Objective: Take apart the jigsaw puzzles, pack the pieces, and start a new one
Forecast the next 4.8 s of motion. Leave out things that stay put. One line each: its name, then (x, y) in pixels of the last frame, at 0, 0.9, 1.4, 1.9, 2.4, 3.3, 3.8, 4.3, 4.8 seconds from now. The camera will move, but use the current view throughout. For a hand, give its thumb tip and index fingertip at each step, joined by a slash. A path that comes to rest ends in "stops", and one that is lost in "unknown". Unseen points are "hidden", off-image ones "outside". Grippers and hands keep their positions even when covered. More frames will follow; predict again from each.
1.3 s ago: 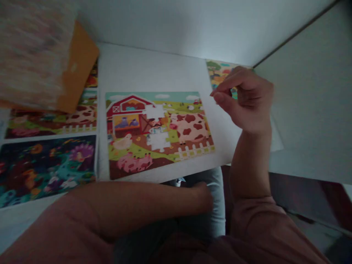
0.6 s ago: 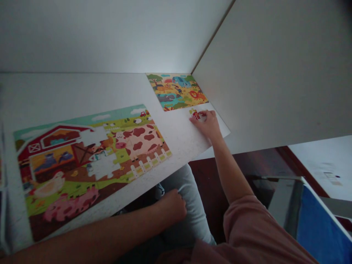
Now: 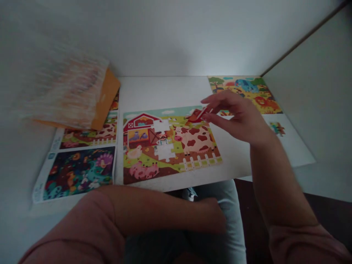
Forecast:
red barn puzzle piece: (195, 116) (169, 126) (165, 125) (159, 124) stops
teal and brown puzzle piece: (278, 129) (278, 129) (278, 129) (278, 129) (278, 129) (278, 129) (278, 129) (241, 123) (186, 115)
left hand: (214, 224)/(212, 228) (215, 224)/(214, 228) (214, 223)/(211, 227) (214, 222)/(214, 229) (216, 221)/(213, 223) (214, 223)/(213, 228) (216, 222)/(215, 223) (218, 224)/(218, 223) (215, 223)/(213, 227)
right hand: (209, 119)/(205, 104) (171, 129)/(166, 118) (173, 134)/(170, 124) (168, 131)/(162, 122) (170, 129)/(165, 122) (184, 109)/(180, 104) (292, 131)/(300, 127) unknown

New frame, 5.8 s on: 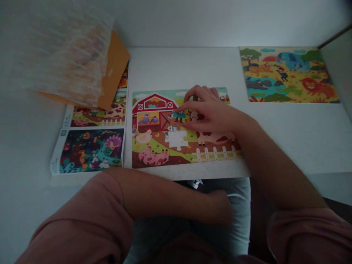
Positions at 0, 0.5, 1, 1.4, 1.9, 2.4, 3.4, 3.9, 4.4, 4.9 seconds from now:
teal and brown puzzle piece: (178, 117) (176, 127) (174, 139) (176, 140) (175, 139) (175, 139) hidden hidden hidden hidden
farm jigsaw puzzle: (183, 126) (183, 126) (183, 126) (183, 126) (183, 126) (183, 126) (190, 141) (193, 152) (205, 89) (208, 74)
left hand: (222, 214)/(220, 221) (222, 214)/(221, 222) (222, 215)/(221, 222) (221, 215)/(220, 223) (221, 215)/(221, 222) (225, 211)/(224, 214) (200, 234)/(197, 192) (198, 245)/(191, 200) (212, 152)/(196, 116) (211, 127)/(197, 93)
right hand: (187, 125)/(181, 112) (183, 139)/(178, 120) (184, 148)/(175, 129) (184, 141)/(175, 127) (181, 136)/(174, 113) (180, 135)/(174, 106) (253, 195)/(247, 163) (240, 225)/(257, 201) (243, 141)/(243, 110) (232, 119)/(239, 91)

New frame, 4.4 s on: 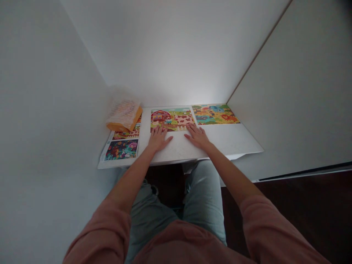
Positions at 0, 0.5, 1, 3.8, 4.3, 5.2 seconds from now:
farm jigsaw puzzle: (172, 120) (173, 115) (173, 117) (179, 116) stops
orange puzzle box: (125, 118) (125, 118) (125, 118) (161, 127) (196, 127) (191, 144)
clear plastic wrap: (123, 103) (123, 103) (123, 103) (125, 92) (118, 104) (126, 124)
left hand: (173, 137)/(169, 128) (174, 131)/(169, 121) (169, 133)/(163, 120) (124, 117)/(123, 114) (101, 116)/(105, 115) (170, 150)/(167, 149)
right hand: (187, 135)/(186, 125) (184, 129)/(187, 120) (184, 130)/(186, 121) (171, 137)/(169, 142) (207, 135)/(205, 141) (202, 149)/(201, 155)

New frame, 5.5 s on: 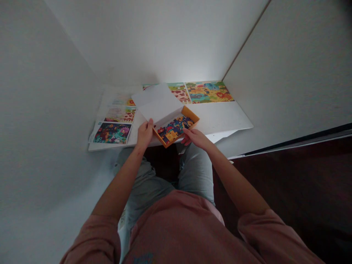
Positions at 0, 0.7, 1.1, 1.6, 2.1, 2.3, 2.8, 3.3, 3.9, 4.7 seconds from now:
orange puzzle box: (175, 127) (154, 123) (151, 123) (151, 124) (152, 124) (153, 123) (154, 123) (154, 121) stops
large bunch of puzzle pieces: hidden hidden hidden (140, 127) (138, 125) (136, 121) (137, 107) (152, 84) (193, 113) (193, 114)
left hand: (153, 121)/(156, 128) (127, 113)/(134, 115) (125, 114)/(134, 116) (125, 113)/(133, 116) (126, 114)/(134, 115) (127, 113)/(134, 115) (127, 114)/(135, 115) (127, 113)/(134, 114) (126, 113)/(134, 113) (130, 114)/(136, 113)
right hand: (183, 130)/(185, 140) (159, 127)/(163, 113) (159, 131)/(163, 111) (159, 132)/(156, 121) (157, 130)/(154, 122) (156, 125)/(153, 118) (151, 112)/(152, 104) (164, 87)/(165, 84) (196, 115)/(199, 114) (200, 109)/(201, 105)

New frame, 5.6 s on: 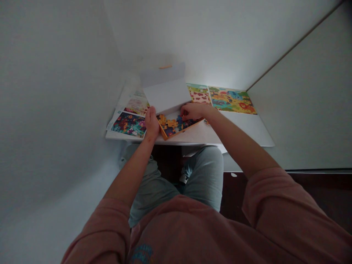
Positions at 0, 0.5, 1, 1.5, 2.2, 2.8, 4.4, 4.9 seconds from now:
orange puzzle box: (177, 121) (178, 122) (178, 121) (173, 117) (168, 111) (167, 110) (169, 112) (170, 112)
bunch of dark blue puzzle pieces: (186, 121) (186, 123) (187, 118) (203, 102) (189, 124) (186, 127) stops
bunch of yellow-orange puzzle pieces: (168, 125) (168, 125) (168, 125) (166, 122) (162, 119) (160, 119) (162, 121) (163, 123)
right hand: (184, 121)/(183, 117) (187, 128)/(186, 124) (189, 123)/(188, 120) (205, 108)/(202, 107) (193, 124)/(191, 117) (166, 127)/(166, 116) (165, 125)/(159, 114) (166, 127)/(162, 120)

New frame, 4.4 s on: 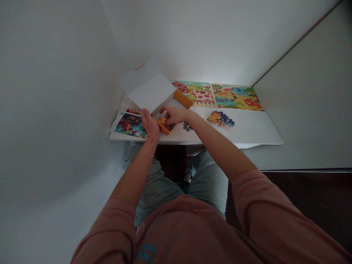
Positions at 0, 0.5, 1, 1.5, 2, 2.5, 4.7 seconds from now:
orange puzzle box: (171, 112) (172, 112) (170, 111) (172, 112) (172, 111) hidden (146, 119)
large bunch of puzzle pieces: (221, 120) (221, 120) (221, 120) (221, 120) (221, 120) (236, 120) (260, 122)
bunch of dark blue puzzle pieces: (188, 127) (188, 127) (188, 127) (188, 127) (193, 120) (208, 118) (240, 123)
bunch of yellow-orange puzzle pieces: (164, 122) (165, 123) (206, 103) (202, 117) (209, 116) (220, 115) (245, 118)
right hand: (167, 125)/(161, 114) (168, 127)/(164, 121) (204, 105)/(208, 95) (203, 116)/(202, 110) (188, 125)/(191, 115) (205, 121)/(207, 114) (210, 123)/(208, 117)

